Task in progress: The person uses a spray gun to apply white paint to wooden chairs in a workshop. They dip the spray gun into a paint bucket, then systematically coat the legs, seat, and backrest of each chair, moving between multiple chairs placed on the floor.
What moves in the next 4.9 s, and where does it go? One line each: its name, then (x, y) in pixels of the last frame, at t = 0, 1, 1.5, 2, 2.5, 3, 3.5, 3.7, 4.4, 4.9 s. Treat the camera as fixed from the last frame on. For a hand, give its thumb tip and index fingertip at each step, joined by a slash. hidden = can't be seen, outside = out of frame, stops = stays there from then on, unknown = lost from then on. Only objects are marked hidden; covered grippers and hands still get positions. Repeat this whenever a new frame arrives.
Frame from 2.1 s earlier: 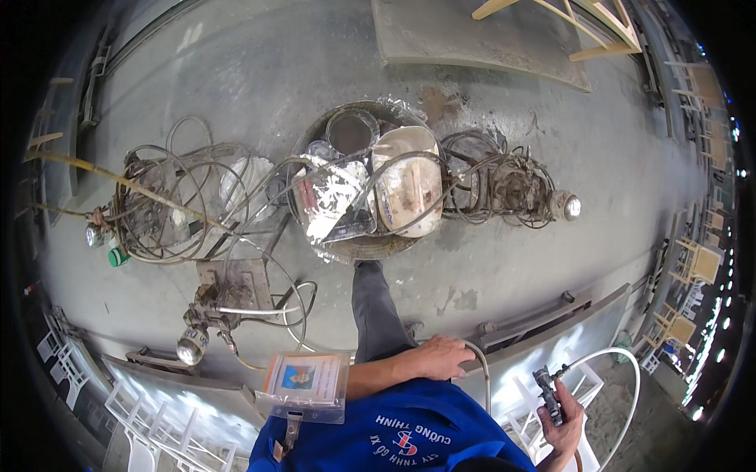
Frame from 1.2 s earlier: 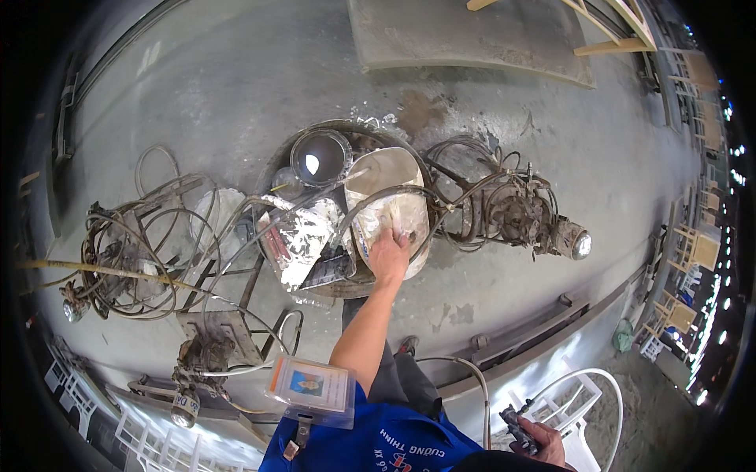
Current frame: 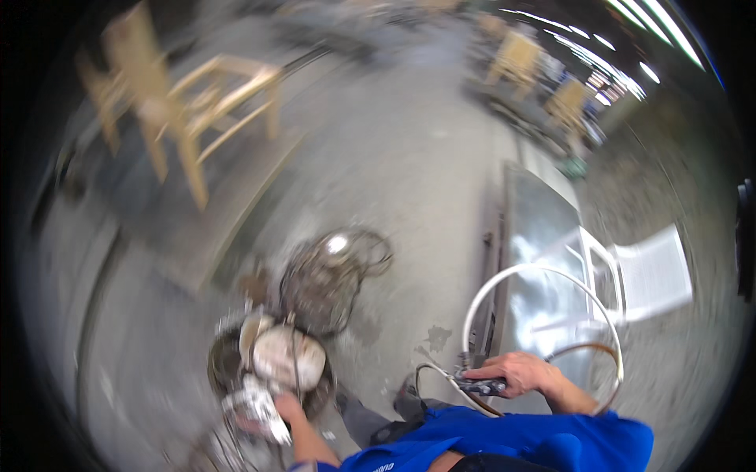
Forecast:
metal spray gun: (477, 382) (528, 352) (481, 326) (513, 337) (582, 331) (568, 348) (575, 310) (577, 296) (599, 293) (604, 215)
white and brown spray hose: (579, 283) (582, 294) (504, 246) (604, 308) (631, 353) (615, 387) (605, 316) (632, 331) (634, 313) (649, 214)
white painted wooden chair: (614, 277) (614, 277) (614, 277) (614, 277) (614, 277) (614, 277) (613, 288) (599, 294) stops
left hand: (290, 394)/(290, 398) (357, 378)/(354, 381) (333, 398)/(327, 403) (334, 381)/(328, 385) (461, 265)/(453, 265) (572, 242)/(568, 232) (578, 273)/(570, 273) (569, 223)/(559, 231) (488, 220)/(481, 220) (487, 201)/(483, 202)
right hand: (496, 394)/(466, 374) (526, 365)/(522, 341) (493, 341)/(475, 320) (513, 347)/(509, 321) (576, 339)/(584, 324) (561, 346)/(570, 347) (570, 293)/(570, 297) (573, 294)/(577, 294) (593, 290)/(602, 294) (598, 215)/(608, 214)

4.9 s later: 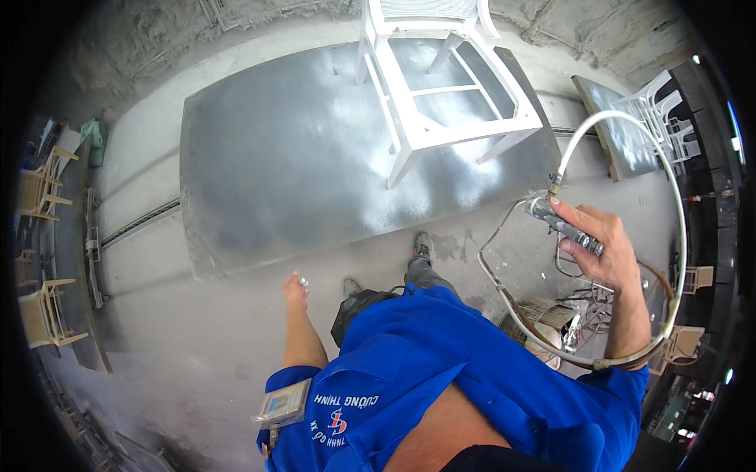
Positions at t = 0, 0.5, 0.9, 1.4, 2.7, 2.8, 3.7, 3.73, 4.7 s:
metal spray gun: (562, 224) (497, 238) (425, 264) (424, 266) (427, 71) (420, 53) (307, 62) (307, 60) (504, 194)
white and brown spray hose: (673, 183) (694, 227) (637, 303) (625, 325) (735, 225) (736, 225) (698, 399) (682, 423) (555, 340)
left hand: (295, 273)/(297, 276) (307, 337)/(310, 340) (288, 324)/(290, 326) (285, 323)/(290, 328) (277, 337)/(282, 342) (276, 337)/(281, 342) (285, 346)/(293, 353) (284, 346)/(292, 354) (292, 273)/(294, 265)
right hand: (565, 247)/(554, 201) (509, 264)/(469, 209) (428, 281)/(393, 238) (423, 284)/(394, 237) (436, 83)/(394, 60) (431, 65)/(390, 45) (332, 109)/(285, 94) (330, 107)/(280, 89) (503, 217)/(501, 184)

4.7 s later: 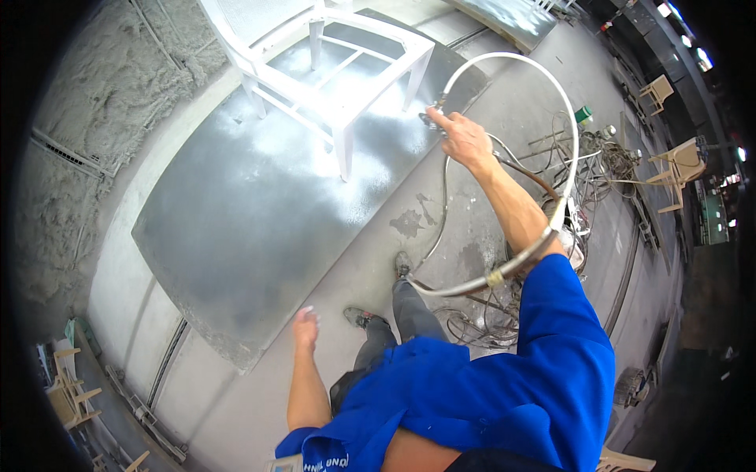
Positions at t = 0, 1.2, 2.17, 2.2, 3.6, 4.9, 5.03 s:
metal spray gun: (435, 118) (330, 49) (335, 38) (335, 38) (235, 83) (284, 177) (291, 204)
white and brown spray hose: (565, 201) outside (513, 5) (517, 12) (525, 39) (378, 286) (391, 397)
left hand: (314, 312)/(310, 305) (367, 262)/(373, 240) (347, 247)/(349, 221) (350, 245)/(353, 218) (312, 301)/(306, 277) (240, 380)/(240, 368) (229, 374)/(228, 363)
right hand: (448, 137)/(427, 112) (335, 49)/(335, 48) (336, 45)/(320, 36) (337, 43)/(322, 35) (242, 85)/(222, 82) (281, 185)/(281, 170) (288, 211)/(289, 193)

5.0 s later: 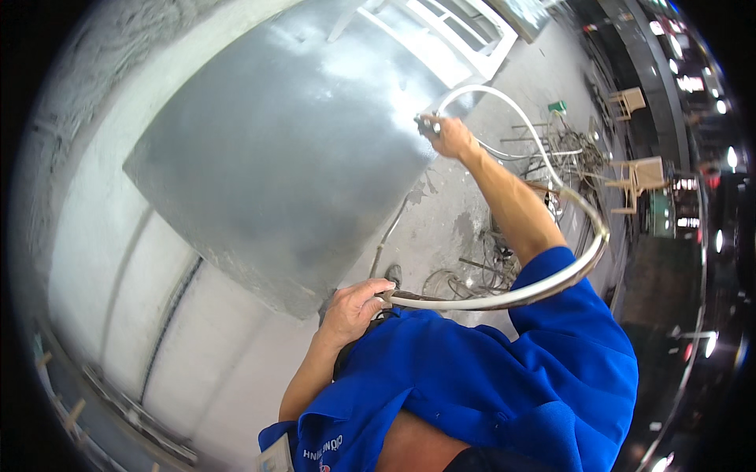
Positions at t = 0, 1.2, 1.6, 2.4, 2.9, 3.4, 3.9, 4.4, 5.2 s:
metal spray gun: (428, 126) (514, 194) (525, 135) (531, 140) (555, 163) (566, 217) (547, 222) (543, 221) (540, 221)
white and brown spray hose: (602, 234) (543, 306) (559, 256) (544, 227) (544, 226) (597, 246) (558, 274) (545, 277) (545, 277)
left hand: (382, 301)/(389, 284) (518, 246)/(516, 230) (528, 221)/(524, 205) (540, 129)/(525, 122) (543, 126)/(535, 127) (523, 141)/(521, 139) (540, 210)/(539, 210) (533, 222)/(533, 221) (537, 227)/(536, 225)
right hand: (427, 132)/(423, 117) (516, 191)/(510, 191) (526, 137)/(526, 126) (532, 142)/(529, 133) (560, 166)/(551, 155) (565, 213)/(566, 215) (551, 223)/(549, 220) (550, 219)/(545, 218) (548, 222)/(542, 217)

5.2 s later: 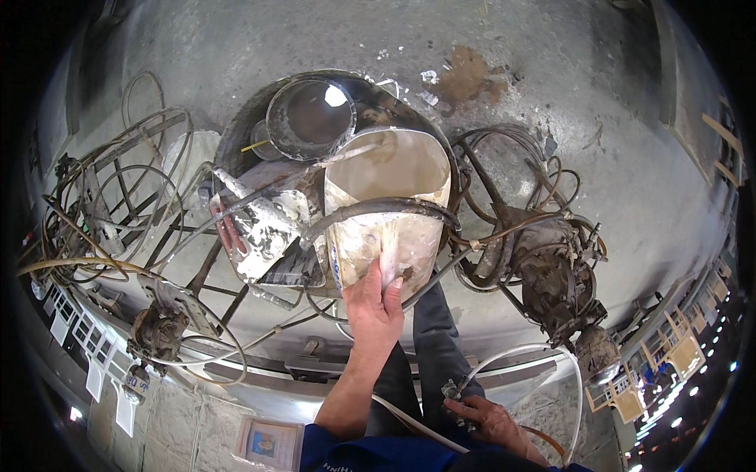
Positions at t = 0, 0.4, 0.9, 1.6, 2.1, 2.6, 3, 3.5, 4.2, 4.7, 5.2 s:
metal spray gun: (459, 404) (457, 401) (452, 398) (452, 398) (457, 402) (470, 383) (440, 408) (430, 466) outside outside outside
white and brown spray hose: (579, 380) (576, 378) (577, 380) (577, 381) (579, 378) (532, 349) (581, 379) (550, 411) (569, 418) outside outside
cut-open plastic paint jug: (387, 215) (389, 209) (384, 211) (380, 213) (366, 227) stops
left hand: (396, 282)/(376, 261) (400, 273)/(382, 251) (389, 271)/(372, 248) (380, 274)/(365, 254) (385, 347)/(385, 337) (421, 359)/(422, 354) (405, 370)/(405, 364) (445, 399)/(440, 376) outside/(315, 447) outside (464, 435)/(472, 422)
right hand: (474, 432)/(446, 403) (471, 431)/(443, 400) (466, 425)/(440, 398) (465, 422)/(441, 397) (464, 421)/(446, 402) (472, 397)/(458, 372) (441, 414)/(418, 406) (431, 470)/outside outside outside outside

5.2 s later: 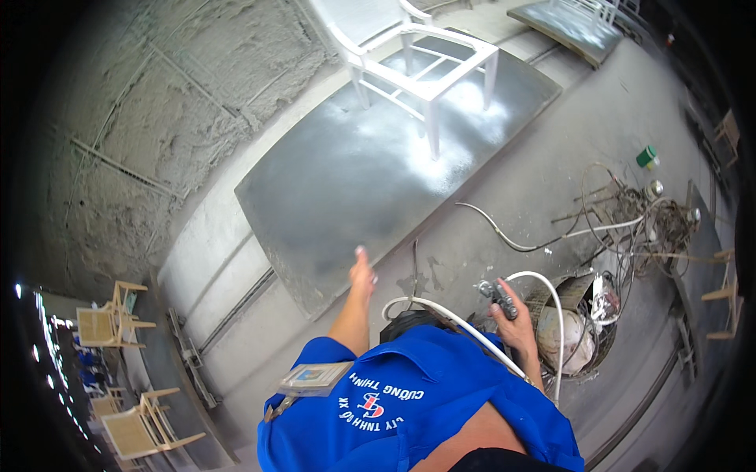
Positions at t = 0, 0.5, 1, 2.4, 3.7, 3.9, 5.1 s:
metal spray gun: (499, 297) (398, 291) (412, 284) (269, 363) (239, 450) (253, 443) (225, 440)
white and brown spray hose: (560, 324) (515, 352) (535, 335) (272, 316) (192, 401) (218, 399) outside
left hand: (356, 249)/(362, 267) (320, 357)/(333, 365) (345, 342)/(351, 347) (401, 431)/(406, 430) outside outside (238, 416)/(237, 414)
right hand: (491, 309)/(497, 284) (398, 303)/(393, 280) (404, 295)/(397, 270) (274, 369)/(258, 359) (244, 453)/(237, 451) (258, 449)/(253, 445) (227, 445)/(218, 435)

